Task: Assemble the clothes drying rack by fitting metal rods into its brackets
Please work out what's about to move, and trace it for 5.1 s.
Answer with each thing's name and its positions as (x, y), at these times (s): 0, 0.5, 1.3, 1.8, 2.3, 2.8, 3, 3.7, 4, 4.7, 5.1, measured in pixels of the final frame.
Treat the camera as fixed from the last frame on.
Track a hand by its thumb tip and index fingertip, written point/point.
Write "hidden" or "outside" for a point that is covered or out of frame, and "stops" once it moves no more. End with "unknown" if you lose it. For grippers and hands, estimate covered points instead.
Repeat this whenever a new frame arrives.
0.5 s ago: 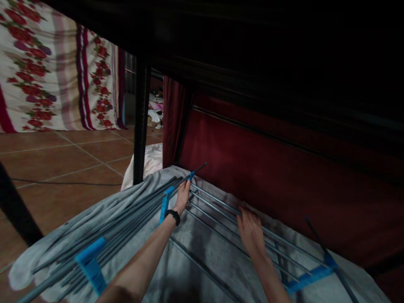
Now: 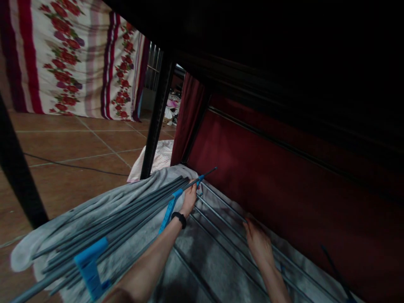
grey metal rack with blue brackets: (199, 279) (198, 278) (199, 280) (213, 298) (222, 295) (224, 294) (224, 294) (223, 292) (225, 293) stops
left hand: (196, 181)/(200, 187) (197, 182)/(199, 188) (196, 183)/(199, 189) (198, 193)/(200, 190) (237, 220)/(246, 220) stops
right hand: (247, 226)/(244, 221) (247, 226)/(244, 221) (245, 227)/(243, 222) (258, 236)/(254, 227) (269, 246)/(267, 240) (357, 289)/(353, 285) (350, 296)/(345, 298) (356, 302)/(348, 283) (355, 301)/(346, 282) (355, 301)/(340, 285) (354, 300)/(339, 283)

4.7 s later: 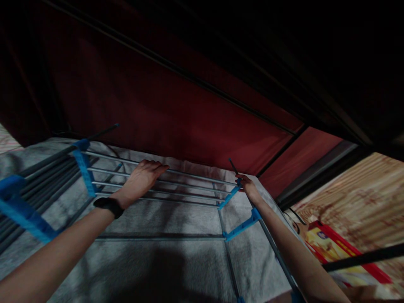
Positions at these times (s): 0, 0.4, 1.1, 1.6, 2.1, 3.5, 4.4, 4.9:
grey metal rack with blue brackets: (162, 236) (163, 236) (162, 236) (163, 235) (162, 236) (163, 237) (153, 244) (153, 240)
left hand: (156, 174)/(168, 170) (158, 174)/(168, 168) (158, 174)/(168, 169) (158, 173)/(168, 168) (159, 173)/(169, 168) (158, 174)/(169, 169) (78, 154)/(76, 148) (77, 151)/(74, 153)
right hand: (240, 181)/(236, 177) (240, 181)/(235, 177) (240, 181)/(236, 177) (240, 181)/(236, 177) (240, 181)/(236, 177) (236, 183)/(231, 182) (232, 188)/(231, 189) (235, 187)/(236, 174)

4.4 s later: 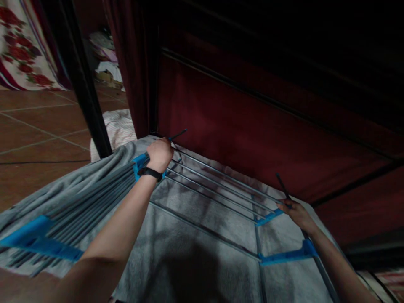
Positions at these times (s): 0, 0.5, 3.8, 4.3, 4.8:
left hand: (168, 146)/(166, 142) (166, 144)/(164, 145) (205, 196)/(205, 196) (205, 197)/(205, 197) (199, 198)/(202, 193)
right hand: (278, 205)/(277, 206) (282, 205)/(285, 191) unknown

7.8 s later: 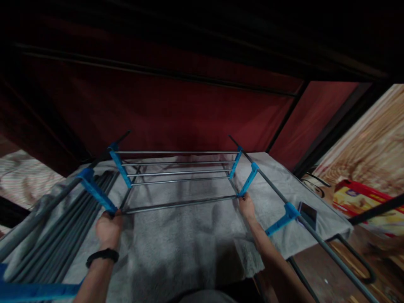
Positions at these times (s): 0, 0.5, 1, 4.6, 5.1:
left hand: (121, 213)/(116, 217) (127, 210)/(126, 213) (135, 228)/(126, 220) (158, 260)/(157, 246) (157, 260)/(156, 246)
right hand: (242, 197)/(240, 195) (241, 198)/(239, 193) (230, 229)/(231, 216) unknown

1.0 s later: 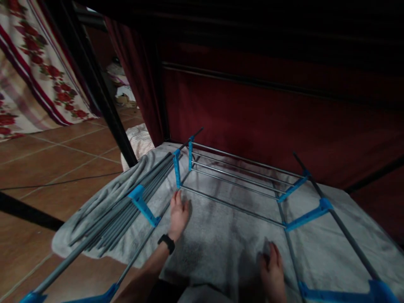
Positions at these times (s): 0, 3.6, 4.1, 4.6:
left hand: (185, 202)/(181, 193) (193, 237)/(194, 225) (192, 237)/(194, 225) (179, 246)/(194, 234)

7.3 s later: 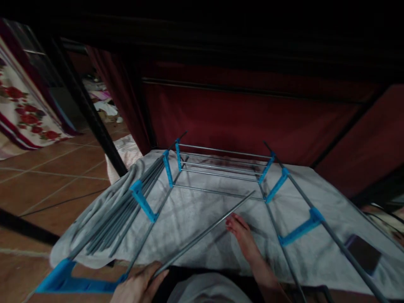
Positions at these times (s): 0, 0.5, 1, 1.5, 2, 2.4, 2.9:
grey metal rod: (205, 232) (214, 224) (226, 213) (222, 210) (210, 206) (205, 205) (218, 208)
left hand: (163, 271)/(166, 270) (180, 231)/(186, 232) (196, 209)/(200, 209) (194, 209)/(198, 211) (190, 207)/(194, 205) (193, 208)/(199, 205) (198, 208)/(201, 206)
right hand: (233, 220)/(231, 216) (256, 218)/(256, 218) (255, 219)/(256, 217) (248, 216)/(247, 214) (255, 212)/(255, 212) stops

